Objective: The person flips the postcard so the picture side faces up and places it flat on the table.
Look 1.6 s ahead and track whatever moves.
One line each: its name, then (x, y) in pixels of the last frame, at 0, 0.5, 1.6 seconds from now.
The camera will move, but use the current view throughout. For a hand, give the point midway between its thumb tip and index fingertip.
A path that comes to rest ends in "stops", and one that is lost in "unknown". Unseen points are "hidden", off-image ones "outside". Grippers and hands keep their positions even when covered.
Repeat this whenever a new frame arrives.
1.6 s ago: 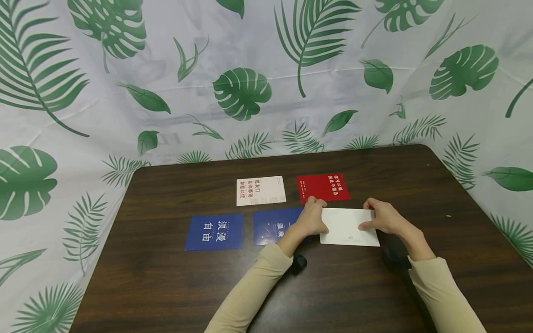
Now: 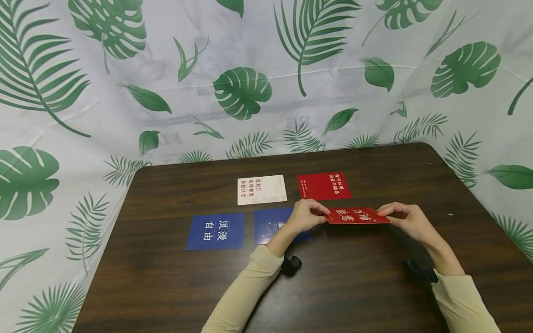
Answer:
right hand: (384, 216) (377, 220) (370, 220)

